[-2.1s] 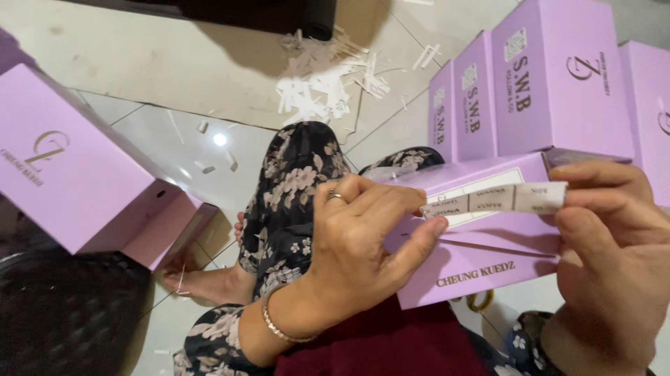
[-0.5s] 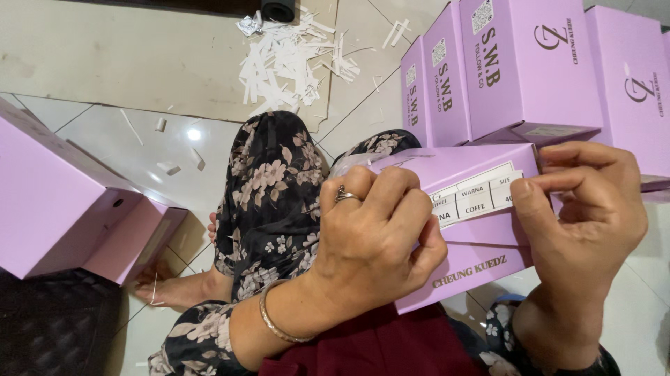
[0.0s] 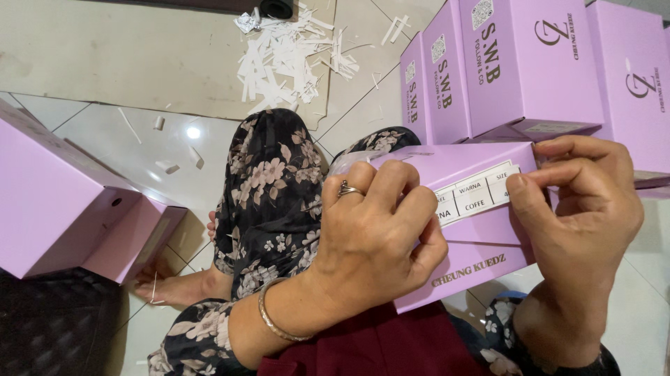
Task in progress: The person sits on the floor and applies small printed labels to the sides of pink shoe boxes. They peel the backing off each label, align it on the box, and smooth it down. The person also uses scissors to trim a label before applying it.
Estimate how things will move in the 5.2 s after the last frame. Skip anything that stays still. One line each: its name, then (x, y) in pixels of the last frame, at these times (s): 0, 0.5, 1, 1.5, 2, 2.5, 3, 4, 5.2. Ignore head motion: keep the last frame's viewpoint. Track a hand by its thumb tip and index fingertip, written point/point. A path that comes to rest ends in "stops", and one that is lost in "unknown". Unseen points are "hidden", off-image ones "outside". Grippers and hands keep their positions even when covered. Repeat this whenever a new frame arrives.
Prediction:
pink shoe box: (466, 228) (465, 229) (465, 226) (463, 223) (460, 218) (478, 239) (518, 251) (502, 247) outside
white printed label, size 40: (471, 196) (469, 197) (469, 194) (465, 196) (463, 201) (469, 224) (491, 250) (471, 263) outside
left hand: (431, 221)/(418, 217) (431, 222)/(418, 220) (429, 220)/(418, 217) (424, 222)/(412, 218) (415, 224)/(387, 231) (409, 245)/(407, 220) (435, 264)/(440, 229) (414, 284)/(422, 243) (261, 208)/(260, 190)
right hand: (513, 177)/(524, 179) (505, 178)/(519, 181) (501, 177)/(519, 179) (500, 178)/(535, 167) (500, 177)/(512, 143) (514, 196)/(509, 169) (520, 219)/(520, 199) (498, 241)/(500, 203) outside

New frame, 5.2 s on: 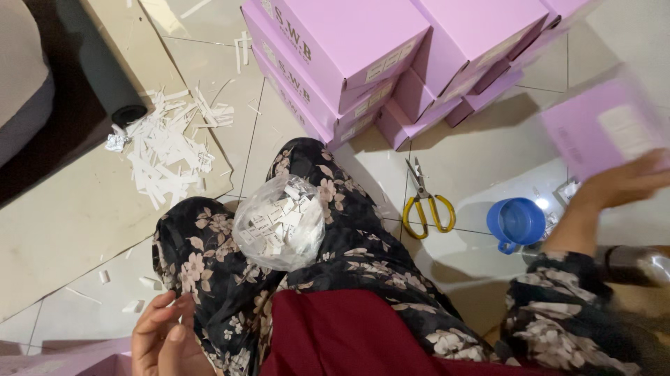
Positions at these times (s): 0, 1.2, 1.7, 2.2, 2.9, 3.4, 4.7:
pink shoe box: (607, 127) (552, 90) (564, 82) (594, 81) (577, 91) (502, 140) (502, 140)
white printed label, size 40: (626, 131) (516, 129) (522, 118) hidden hidden (488, 153) (488, 153)
left hand: (179, 327)/(166, 313) (232, 290)/(220, 277) (244, 283)/(231, 269) (248, 297)/(235, 282) (255, 297)/(244, 281) (229, 327)/(217, 316) (237, 315)/(230, 307)
right hand: (650, 144)/outside (525, 126)/(549, 108) (531, 115)/(552, 90) (510, 88)/(523, 78) (498, 108)/(544, 85) (414, 129)/(423, 108) (436, 115)/(473, 97)

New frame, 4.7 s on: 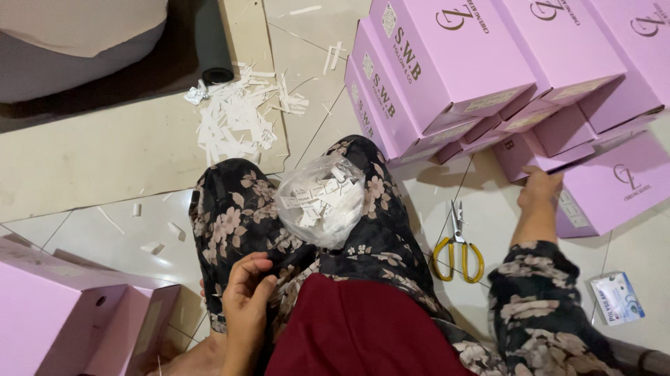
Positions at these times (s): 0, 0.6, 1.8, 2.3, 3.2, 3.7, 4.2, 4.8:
white printed label, size 37: hidden hidden hidden hidden (346, 185) (344, 176) (347, 185) (351, 204)
left hand: (272, 278)/(268, 266) (292, 261)/(289, 250) unknown
right hand: (517, 155)/(557, 150) (520, 145)/(547, 139) (349, 146)/(346, 139) (327, 218)/(332, 211) (362, 190)/(366, 179) (362, 176)/(358, 160) (369, 183)/(370, 172) (394, 200)/(381, 192)

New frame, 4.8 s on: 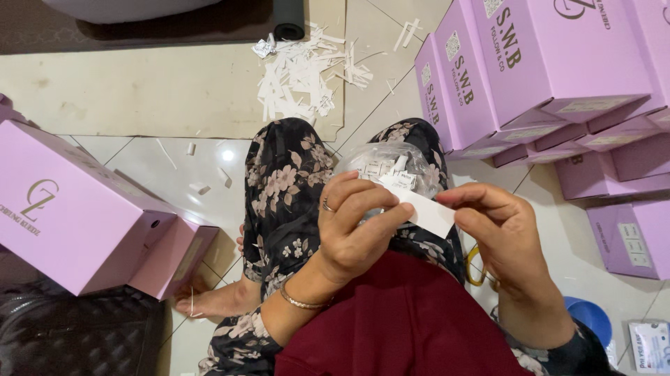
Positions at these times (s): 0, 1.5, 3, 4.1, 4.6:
white printed label, size 37: (419, 209) (404, 215) (396, 199) (399, 205) (401, 206)
yellow-handled scissors: (479, 265) (494, 249) (453, 245) stops
left hand: (402, 208)/(409, 205) (408, 218)/(421, 204) (413, 200)/(413, 197) (418, 205)/(418, 208) (420, 206)/(421, 208)
right hand: (462, 214)/(448, 201) (472, 243)/(501, 240) (468, 280)/(425, 229) (478, 291)/(432, 239) (477, 288)/(435, 241)

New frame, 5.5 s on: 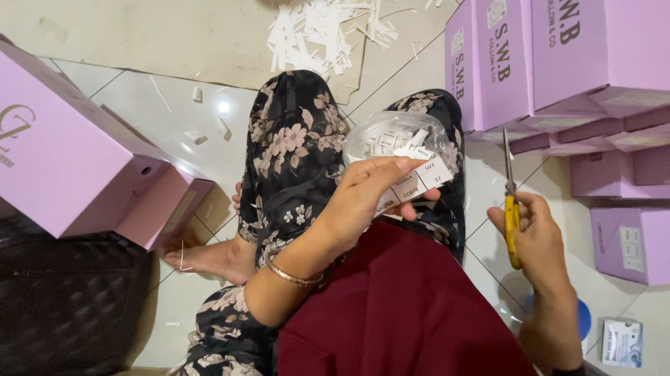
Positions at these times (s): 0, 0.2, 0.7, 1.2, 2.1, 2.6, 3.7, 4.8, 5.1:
white printed label, size 37: (412, 185) (411, 186) (417, 182) (423, 179) (435, 186) (438, 190) (441, 191) (422, 189) (423, 175)
yellow-handled scissors: (511, 201) (504, 221) (486, 235) (507, 205) (463, 220) (464, 225) (462, 228) (493, 200) (495, 217)
left hand: (402, 161)/(431, 166) (396, 150)/(434, 160) (405, 142)/(436, 156) (429, 162)/(435, 158) (432, 169)/(422, 154) (434, 172)/(425, 152) (436, 175)/(433, 150) (430, 176)/(437, 160) (426, 177)/(434, 147)
right hand: (488, 215)/(509, 199) (486, 229)/(513, 216) (471, 237)/(490, 227) (499, 219)/(489, 195) (475, 269)/(446, 200) (473, 272)/(442, 207) (473, 258)/(440, 209) (466, 216)/(480, 183) (475, 220)/(506, 210)

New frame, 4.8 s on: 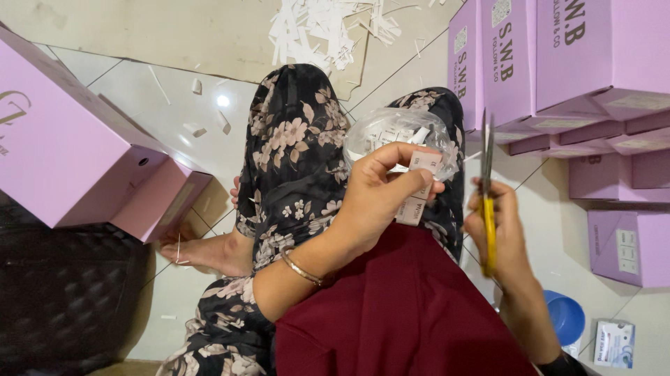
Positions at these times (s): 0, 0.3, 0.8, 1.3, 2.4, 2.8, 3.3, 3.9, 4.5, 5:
white printed label, size 37: (418, 187) (419, 173) (448, 194) (483, 178) (454, 202) (441, 196) (443, 189) (438, 212) (452, 222) (455, 187)
yellow-handled scissors: (488, 198) (488, 220) (485, 301) stops
left hand: (426, 174)/(434, 158) (422, 174)/(432, 145) (448, 198)/(461, 150) (420, 177)/(424, 148) (425, 187)/(435, 165) (430, 195)/(437, 158) (430, 198)/(441, 169) (434, 198)/(431, 194) (440, 201)/(436, 196) (435, 186)/(437, 183)
right hand: (461, 217)/(476, 185) (470, 222)/(501, 214) (483, 202)/(476, 176) (522, 182)/(520, 185) (454, 216)/(467, 207) (436, 219)/(444, 206) (480, 217)/(469, 184) (458, 197)/(461, 190) (452, 195)/(462, 190) (465, 197)/(464, 176)

